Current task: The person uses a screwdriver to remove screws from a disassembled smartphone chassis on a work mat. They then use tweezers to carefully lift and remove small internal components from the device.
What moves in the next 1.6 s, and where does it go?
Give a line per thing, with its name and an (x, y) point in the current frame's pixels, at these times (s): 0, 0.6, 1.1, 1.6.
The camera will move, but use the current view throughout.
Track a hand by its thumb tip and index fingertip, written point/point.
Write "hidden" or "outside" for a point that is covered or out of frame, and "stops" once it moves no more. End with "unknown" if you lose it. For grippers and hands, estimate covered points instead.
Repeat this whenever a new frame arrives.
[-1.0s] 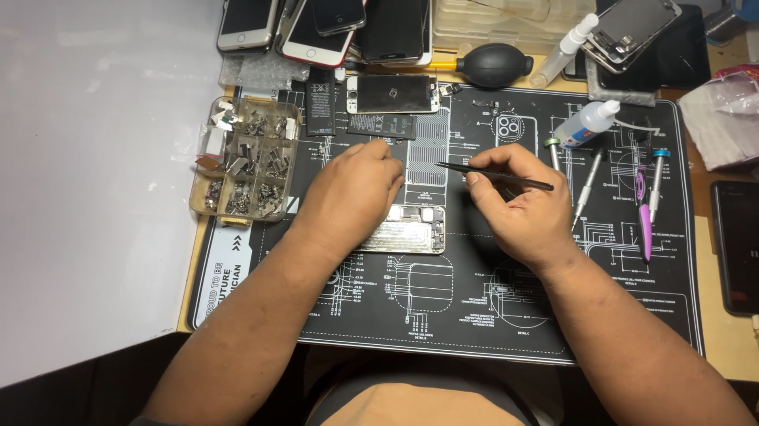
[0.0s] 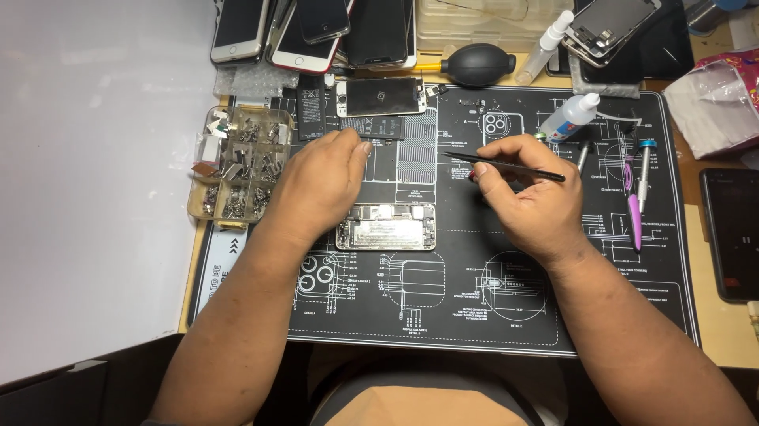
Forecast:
left hand: (362, 144)/(354, 167) (386, 177)/(389, 176) (397, 183)/(399, 182) (398, 169)/(400, 172)

